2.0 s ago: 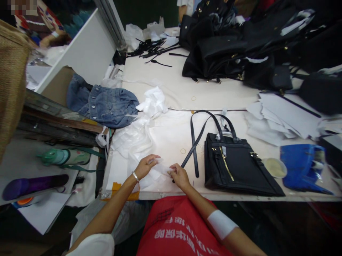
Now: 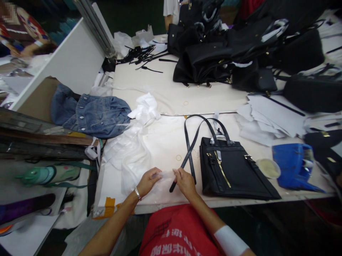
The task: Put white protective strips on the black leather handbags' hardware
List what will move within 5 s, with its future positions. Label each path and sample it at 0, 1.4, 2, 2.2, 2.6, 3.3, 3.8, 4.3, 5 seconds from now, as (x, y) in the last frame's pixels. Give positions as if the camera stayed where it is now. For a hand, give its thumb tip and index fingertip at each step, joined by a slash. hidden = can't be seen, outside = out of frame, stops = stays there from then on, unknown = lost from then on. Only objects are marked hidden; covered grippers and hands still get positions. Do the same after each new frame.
translucent protective strap sleeves: (166, 176) (163, 172) (171, 167) (172, 166) (171, 168) (176, 165) (174, 165) (172, 167) (171, 171)
left hand: (162, 176)/(162, 178) (163, 172)/(164, 173) (170, 169)/(171, 168) (172, 167)/(173, 168) (172, 164)/(170, 168) (177, 161)/(175, 164) (174, 166)/(173, 169) (172, 175)/(170, 178) (176, 180)/(175, 184)
right hand: (175, 171)/(176, 176) (183, 162)/(185, 164) (181, 163)/(183, 166) (182, 162)/(181, 164) (186, 158)/(186, 160) (182, 159)/(182, 162) (189, 169)/(190, 163) (192, 175)/(190, 171) (190, 168)/(190, 169)

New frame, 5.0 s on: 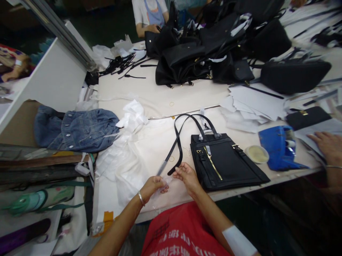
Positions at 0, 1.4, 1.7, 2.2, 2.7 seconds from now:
translucent protective strap sleeves: (162, 174) (166, 175) (165, 174) (167, 173) (166, 168)
left hand: (167, 183)/(167, 186) (167, 176)/(167, 179) (167, 175)/(164, 176) (168, 172)/(165, 174) (166, 170)/(165, 172)
right hand: (178, 168)/(179, 169) (173, 171)/(174, 173) (175, 164)/(176, 167) (175, 163)/(174, 167) (171, 162)/(174, 166)

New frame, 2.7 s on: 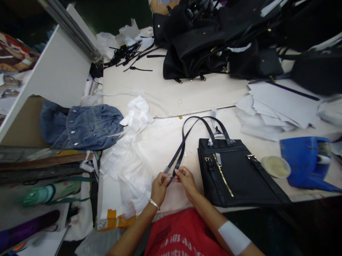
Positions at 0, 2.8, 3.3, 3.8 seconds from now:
black leather handbag with gold zipper: (237, 174) (283, 208) (279, 212) (273, 206)
translucent protective strap sleeves: (170, 175) outside (228, 237) outside
right hand: (176, 170)/(178, 173) (231, 199)/(226, 194) (233, 217)/(226, 210) (227, 215)/(220, 206)

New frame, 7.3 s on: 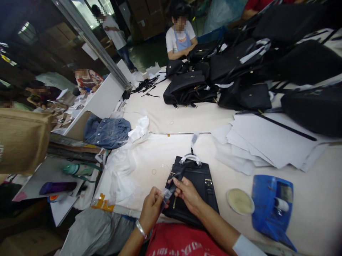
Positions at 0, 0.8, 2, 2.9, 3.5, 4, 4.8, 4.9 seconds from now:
translucent protective strap sleeves: (167, 194) (170, 186) (166, 193) (165, 196) (164, 196) (168, 192) (169, 186) (169, 185)
left hand: (164, 193)/(163, 198) (168, 184)/(166, 189) (170, 198)/(172, 201) (162, 211)/(162, 202) (157, 217)/(155, 211) (169, 195)/(170, 194) stops
right hand: (175, 181)/(173, 183) (180, 169)/(179, 174) (176, 178)/(175, 179) (167, 188)/(164, 187) (167, 192)/(164, 189) (167, 189)/(166, 189) (179, 177)/(179, 176) (179, 177)/(179, 177)

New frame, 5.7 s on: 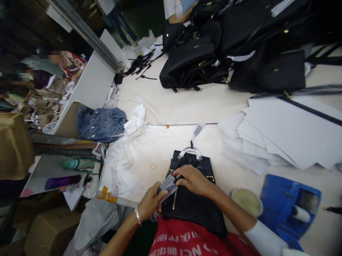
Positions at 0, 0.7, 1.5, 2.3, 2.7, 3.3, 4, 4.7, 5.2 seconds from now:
black leather handbag with gold zipper: (192, 193) (193, 193) (193, 192) (194, 189) stops
translucent protective strap sleeves: (168, 186) (173, 185) (172, 181) (177, 175) (180, 170) (180, 167) (183, 164) (190, 159) (185, 158)
left hand: (167, 191)/(164, 195) (170, 187)/(171, 182) (170, 180)/(171, 183) (176, 171)/(176, 174) (179, 166)/(178, 169) (177, 164)/(177, 168) (181, 161)/(180, 164) (187, 156)/(186, 157) (183, 160)/(183, 161)
right hand: (177, 184)/(174, 177) (176, 179)/(176, 179) (182, 174)/(182, 174) (187, 168)/(185, 169) (190, 156)/(186, 149) (184, 156)/(180, 153) (189, 160)/(188, 162) (197, 158)/(192, 156) (189, 157)/(182, 150)

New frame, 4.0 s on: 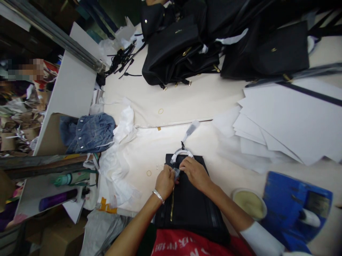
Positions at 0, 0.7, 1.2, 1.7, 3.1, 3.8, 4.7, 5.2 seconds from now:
black leather handbag with gold zipper: (190, 198) (190, 198) (191, 197) (190, 196) (189, 200) (173, 222) (181, 203) (186, 205)
translucent protective strap sleeves: (176, 173) (186, 164) (180, 164) (180, 165) (167, 195) (135, 236) (143, 147) (135, 151)
thin white tissue sheet: hidden hidden hidden hidden hidden hidden (229, 171) (240, 162)
left hand: (174, 170)/(173, 173) (180, 162)/(179, 162) (176, 167)/(177, 168) (175, 166)/(176, 167) (183, 173)/(184, 167) (154, 193)/(165, 194) (149, 167)/(146, 159) (166, 213)/(163, 200)
right hand: (182, 168)/(181, 170) (191, 163)/(186, 162) (183, 163)/(175, 156) (182, 163)/(175, 158) (189, 167)/(186, 161) (153, 192)/(154, 192) (220, 202)/(223, 198) (239, 169)/(259, 168)

